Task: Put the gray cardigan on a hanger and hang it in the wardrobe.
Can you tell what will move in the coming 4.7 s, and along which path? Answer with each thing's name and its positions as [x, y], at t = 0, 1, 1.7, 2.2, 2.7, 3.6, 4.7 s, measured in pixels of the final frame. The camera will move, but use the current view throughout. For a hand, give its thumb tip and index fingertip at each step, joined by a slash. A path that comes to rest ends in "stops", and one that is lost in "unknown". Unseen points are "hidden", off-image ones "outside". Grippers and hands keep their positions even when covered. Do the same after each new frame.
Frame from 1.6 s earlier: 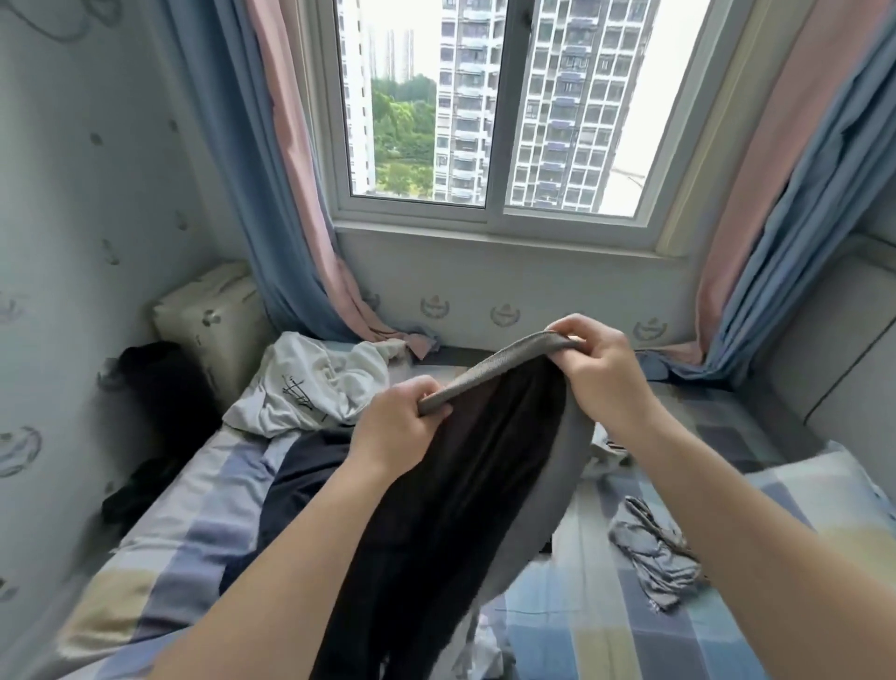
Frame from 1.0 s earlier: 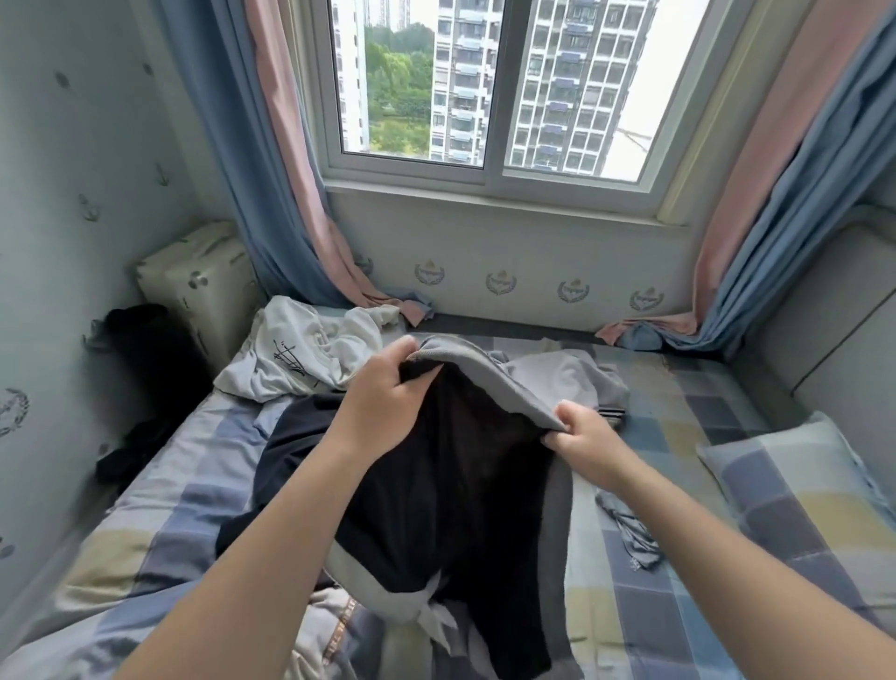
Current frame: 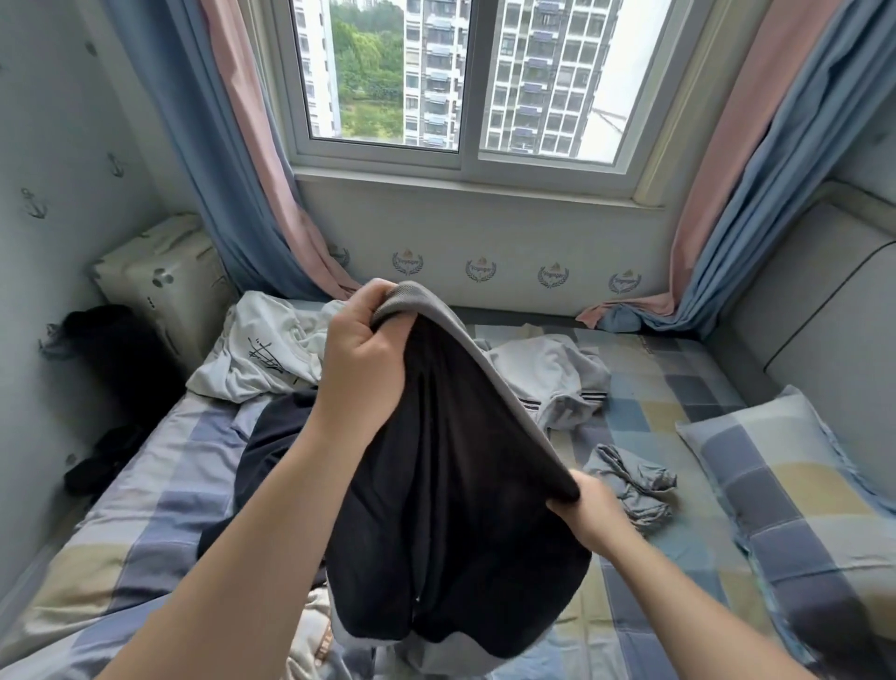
gray cardigan with black lining: [448, 491] [451, 530] [492, 546] [468, 534] [443, 522] [504, 550] [484, 562]
left hand: [410, 307]/[422, 316] [428, 367]/[451, 374] [553, 511]/[519, 460] [466, 440]/[470, 475] [428, 380]/[450, 397] [508, 462]/[505, 459] [491, 495]/[466, 401]
right hand: [552, 505]/[551, 497] [527, 463]/[537, 471] [547, 359]/[544, 359] [554, 366]/[552, 343] [463, 496]/[467, 479] [510, 428]/[509, 432] [527, 434]/[540, 456]

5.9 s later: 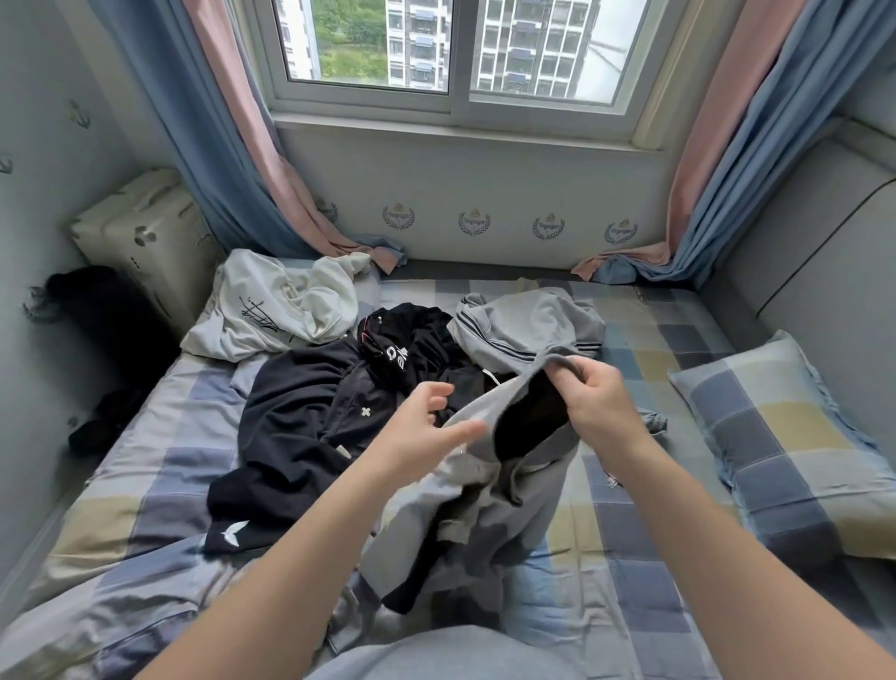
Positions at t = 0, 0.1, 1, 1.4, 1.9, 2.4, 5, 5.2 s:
gray cardigan with black lining: [476, 498] [476, 506] [474, 510] [538, 548] outside hidden hidden hidden
left hand: [483, 422]/[454, 390] [510, 431]/[495, 393] [437, 380]/[434, 405] [535, 457]/[529, 473] outside unknown
right hand: [546, 363]/[545, 390] [508, 369]/[515, 399] [565, 443]/[573, 429] [700, 491]/[661, 485] outside unknown

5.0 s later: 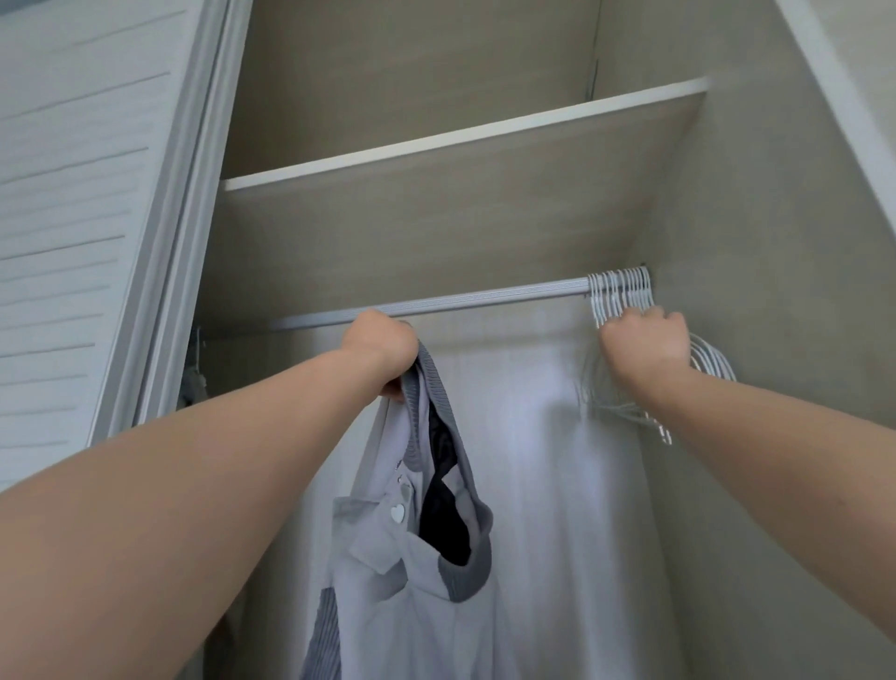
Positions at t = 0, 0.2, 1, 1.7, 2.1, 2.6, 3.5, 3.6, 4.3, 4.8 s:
gray cardigan with black lining: hidden [402, 578] [316, 666] hidden hidden hidden hidden hidden hidden hidden
white wire hanger: hidden hidden [562, 303] [617, 186] hidden hidden hidden hidden hidden hidden
right hand: [632, 339]/[623, 325] [642, 313]/[634, 300] [668, 328]/[640, 317] outside unknown

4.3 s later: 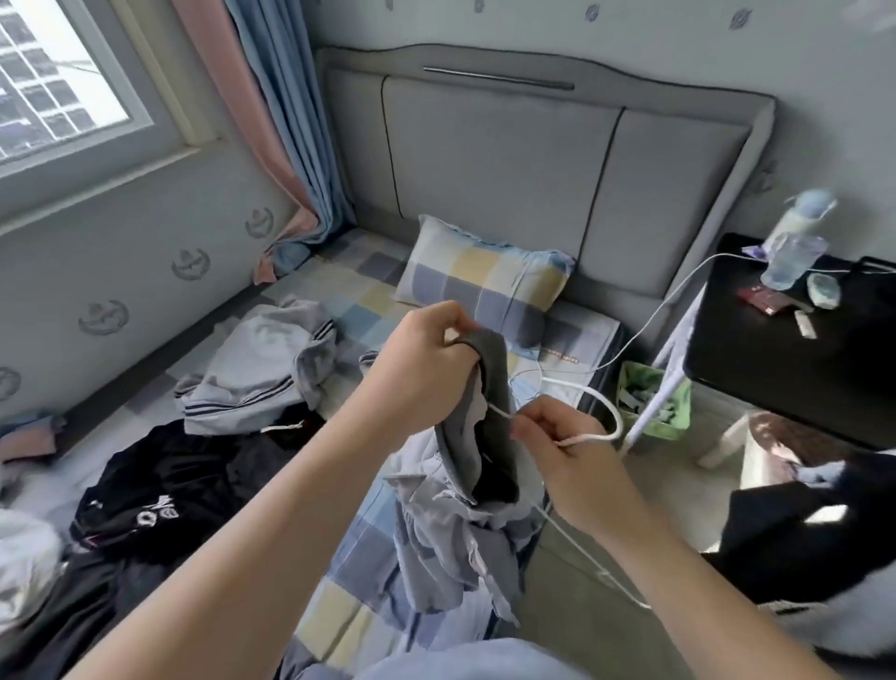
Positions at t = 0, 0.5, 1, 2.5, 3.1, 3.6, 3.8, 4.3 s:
gray cardigan with black lining: [455, 498] [407, 520] [404, 539] [408, 540] [416, 531] [414, 517] [426, 526] [450, 515]
white wire hanger: [525, 456] [483, 483] [482, 484] [458, 412] [434, 437] [422, 419] [438, 427] [479, 417]
left hand: [455, 347]/[479, 351] [453, 412]/[471, 419] [464, 447]/[460, 434] [431, 401]/[430, 419] [404, 431]/[401, 442] [389, 418]/[368, 443] [407, 422]/[383, 449] [453, 418]/[447, 450]
right hand: [514, 416]/[514, 439] [475, 433]/[465, 456] [479, 443]/[471, 471] [462, 508]/[459, 519] [577, 475]/[581, 487] [609, 427]/[603, 435] [620, 409]/[607, 414] [510, 398]/[517, 421]

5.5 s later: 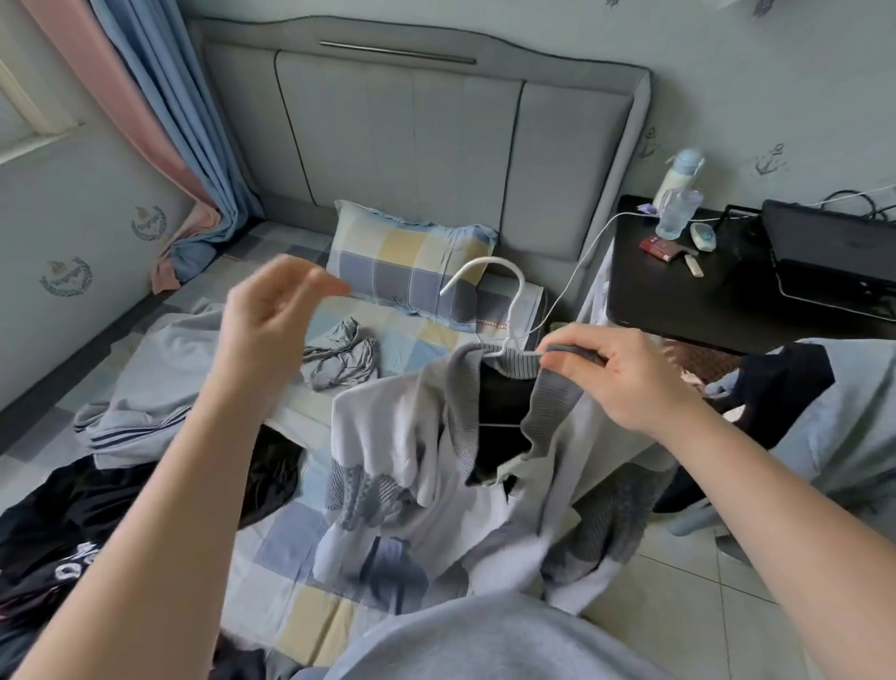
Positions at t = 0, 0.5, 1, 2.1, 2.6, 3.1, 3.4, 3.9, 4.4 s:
gray cardigan with black lining: [490, 484] [502, 459] [474, 453] [512, 469] [475, 465] [487, 469] [484, 476] [446, 442] [435, 442]
white wire hanger: [504, 379] [549, 370] [550, 385] [549, 392] [560, 383] [557, 372] [521, 387] [441, 352] [403, 351]
left hand: [323, 270]/[341, 283] [354, 395]/[353, 381] [277, 329]/[291, 323] [339, 345]/[348, 335] [370, 341]/[383, 370] [382, 357]/[378, 362] [393, 371]/[399, 358] [361, 340]/[367, 331] [323, 348]/[328, 341]
right hand: [541, 353]/[534, 357] [595, 342]/[583, 346] [578, 383]/[571, 370] [584, 395]/[575, 381] [584, 365]/[622, 391] [577, 356]/[610, 384] [551, 379]/[587, 405] [577, 403]/[571, 387] [617, 338]/[605, 329]

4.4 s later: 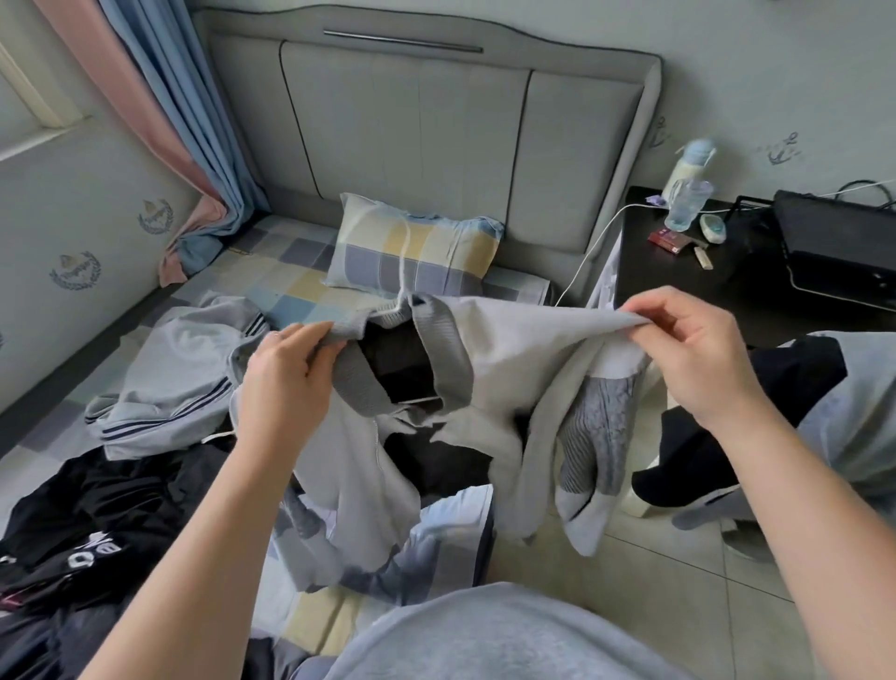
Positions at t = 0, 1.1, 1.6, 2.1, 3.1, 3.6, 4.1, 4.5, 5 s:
gray cardigan with black lining: [441, 435] [470, 450] [479, 470] [506, 466] outside outside outside outside hidden
white wire hanger: [409, 344] [482, 349] [478, 370] [542, 393] outside outside outside hidden hidden
left hand: [329, 340]/[334, 333] [407, 347]/[420, 336] [399, 338]/[390, 364] [503, 362]/[489, 359] outside outside outside unknown
right hand: [626, 330]/[614, 321] [593, 291]/[587, 311] [572, 363]/[593, 399] [616, 370]/[604, 367] outside outside outside unknown

